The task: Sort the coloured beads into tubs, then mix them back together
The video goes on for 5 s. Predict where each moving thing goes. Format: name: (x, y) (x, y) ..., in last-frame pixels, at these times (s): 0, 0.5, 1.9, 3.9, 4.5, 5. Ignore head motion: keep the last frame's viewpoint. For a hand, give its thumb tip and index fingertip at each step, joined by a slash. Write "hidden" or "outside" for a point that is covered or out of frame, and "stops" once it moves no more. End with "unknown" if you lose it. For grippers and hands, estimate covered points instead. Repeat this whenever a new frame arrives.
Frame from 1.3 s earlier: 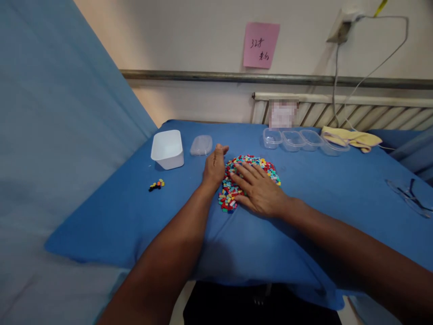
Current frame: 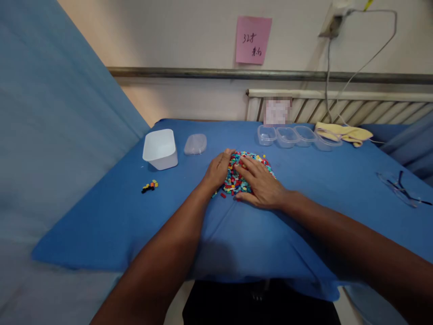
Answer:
clear plastic tub: (328, 140) (328, 140) (328, 140) (323, 141) (335, 144) (300, 161)
left hand: (228, 149)/(236, 152) (236, 162)/(239, 157) (226, 177)/(233, 173) (233, 155)/(230, 152) (239, 154)/(231, 156) (250, 170)/(252, 160)
right hand: (235, 199)/(233, 169) (244, 182)/(238, 166) (266, 166)/(261, 158) (324, 146)/(325, 145) (336, 164)/(331, 160) (306, 176)/(300, 166)

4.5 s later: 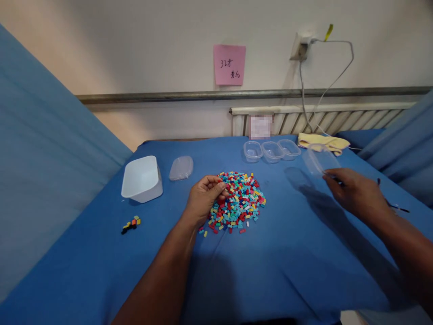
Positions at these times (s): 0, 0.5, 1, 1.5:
clear plastic tub: (321, 162) (290, 181) stops
left hand: (229, 183)/(221, 184) (241, 197)/(243, 184) (238, 197)/(238, 183) (252, 213)/(251, 194)
right hand: (324, 181)/(319, 176) (297, 197)/(290, 186) (253, 198)/(246, 193) (255, 200)/(248, 194)

